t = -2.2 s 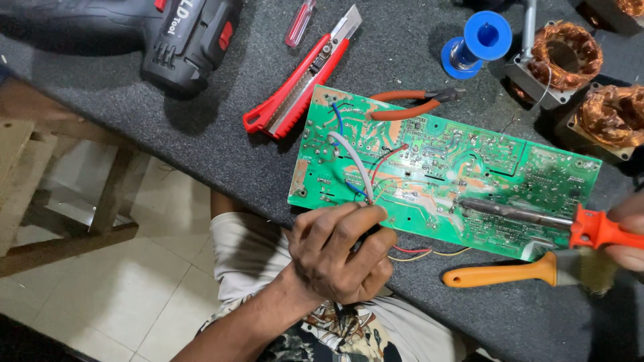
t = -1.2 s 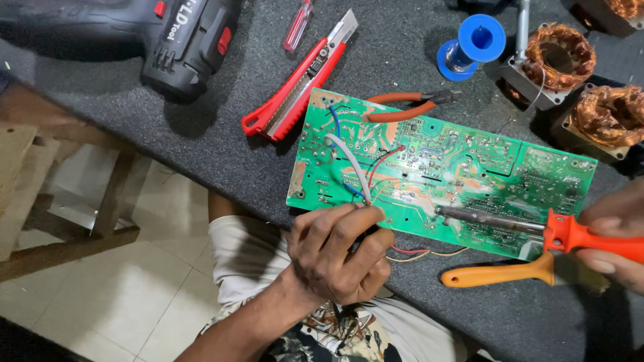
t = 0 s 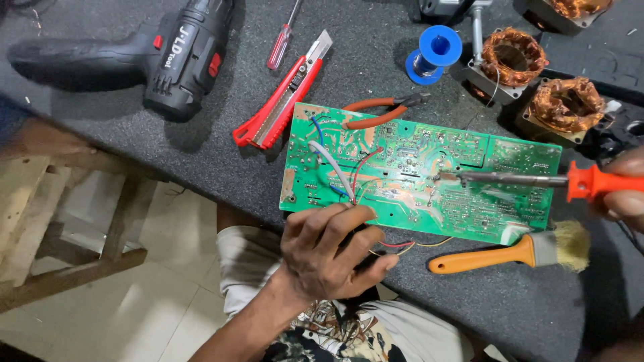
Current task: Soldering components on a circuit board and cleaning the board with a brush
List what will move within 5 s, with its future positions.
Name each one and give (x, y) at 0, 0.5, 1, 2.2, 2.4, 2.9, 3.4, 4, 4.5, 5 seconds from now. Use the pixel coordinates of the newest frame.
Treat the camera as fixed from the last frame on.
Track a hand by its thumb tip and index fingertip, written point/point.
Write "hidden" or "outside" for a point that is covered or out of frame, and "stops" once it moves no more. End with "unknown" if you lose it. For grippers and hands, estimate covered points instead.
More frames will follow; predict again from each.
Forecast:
orange-handled soldering iron: (576, 182) (608, 142) (628, 118) (505, 156) (501, 150) (495, 152) (502, 157) (505, 166) (500, 169) (500, 166)
green circuit board with wires: (418, 176) (422, 191) (422, 191) (418, 191) (417, 189) (417, 188) (416, 198) stops
left hand: (395, 259)/(379, 232) (394, 260)/(362, 253) (390, 261)/(377, 246) (349, 170)/(343, 178) (350, 166)/(346, 169) (362, 159)/(339, 174) (365, 157)/(341, 176) (363, 156)/(341, 177) (363, 157)/(341, 178) (360, 163)/(343, 176)
right hand: (601, 200)/(591, 208) outside/(640, 135) outside (508, 154)/(523, 144) (509, 145)/(526, 137) (511, 145)/(519, 142) (533, 149)/(536, 150) (542, 159)/(543, 151) (535, 172)/(538, 155) (525, 165)/(529, 164)

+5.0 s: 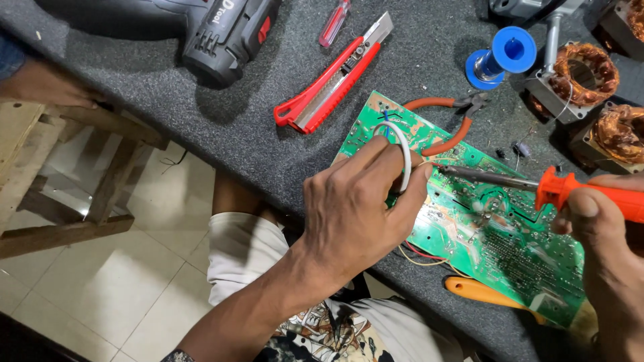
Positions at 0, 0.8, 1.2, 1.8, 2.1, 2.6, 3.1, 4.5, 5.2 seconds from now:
orange-handled soldering iron: (552, 189) (546, 175) (540, 178) (552, 162) (551, 167) (554, 168) (564, 170) stops
right hand: (587, 193)/(583, 191) (582, 164)/(573, 190) (558, 187)/(547, 175) (591, 157)/(572, 184) (587, 172)/(593, 158) (591, 152)/(573, 196) (623, 166)/(591, 168) (629, 166)/(585, 170) (625, 177)/(594, 169)

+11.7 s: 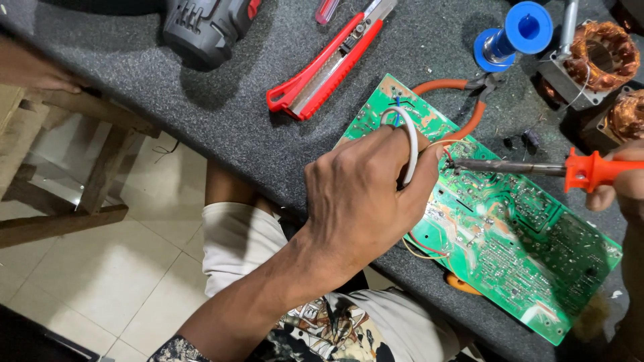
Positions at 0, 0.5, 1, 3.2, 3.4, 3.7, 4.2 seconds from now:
left hand: (435, 148)/(403, 167) (437, 151)/(412, 163) (434, 151)/(416, 159) stops
right hand: (599, 187)/(607, 197) (629, 165)/(602, 201) (604, 141)/(591, 165) unknown

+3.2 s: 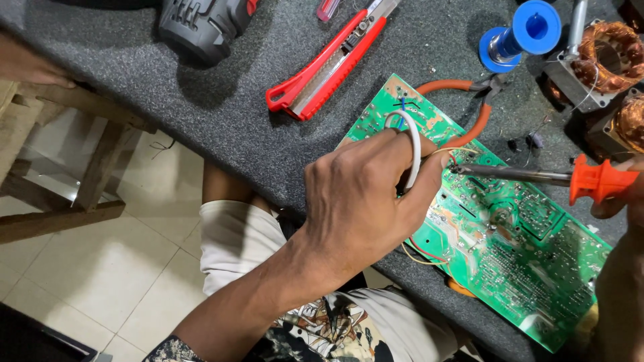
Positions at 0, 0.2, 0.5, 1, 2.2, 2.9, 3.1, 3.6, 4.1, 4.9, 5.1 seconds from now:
orange-handled soldering iron: hidden (579, 181) (578, 176) (573, 177) (581, 171) (579, 171) (579, 171) (580, 170) (586, 167) stops
green circuit board with wires: (470, 208) (474, 210) (473, 213) (472, 213) (476, 217) (480, 218) stops
left hand: (439, 155)/(418, 165) (445, 158)/(422, 166) (442, 161)/(421, 167) (443, 159)/(423, 165) (432, 160)/(403, 182) (432, 163)/(412, 175) (436, 161)/(415, 172) (437, 161)/(419, 169) stops

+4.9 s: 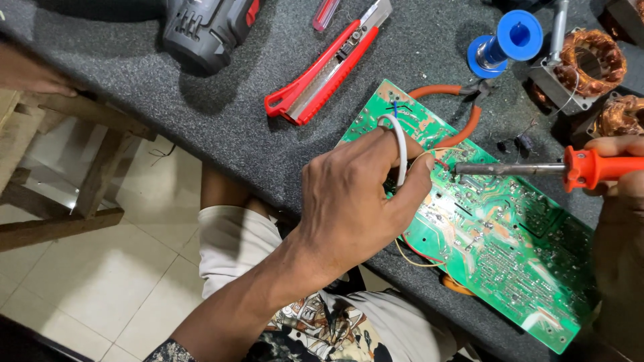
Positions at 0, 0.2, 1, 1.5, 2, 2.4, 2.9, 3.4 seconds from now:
orange-handled soldering iron: (577, 169) (574, 166) (569, 160) (571, 160) (569, 154) (567, 155) (569, 159) (572, 164)
right hand: (622, 172)/(609, 151) (612, 178)/(602, 151) (596, 177)/(581, 155) (604, 183)/(577, 175) (602, 168)/(574, 142) (602, 157)/(586, 158) (617, 154)/(588, 140) (627, 161)/(596, 145)

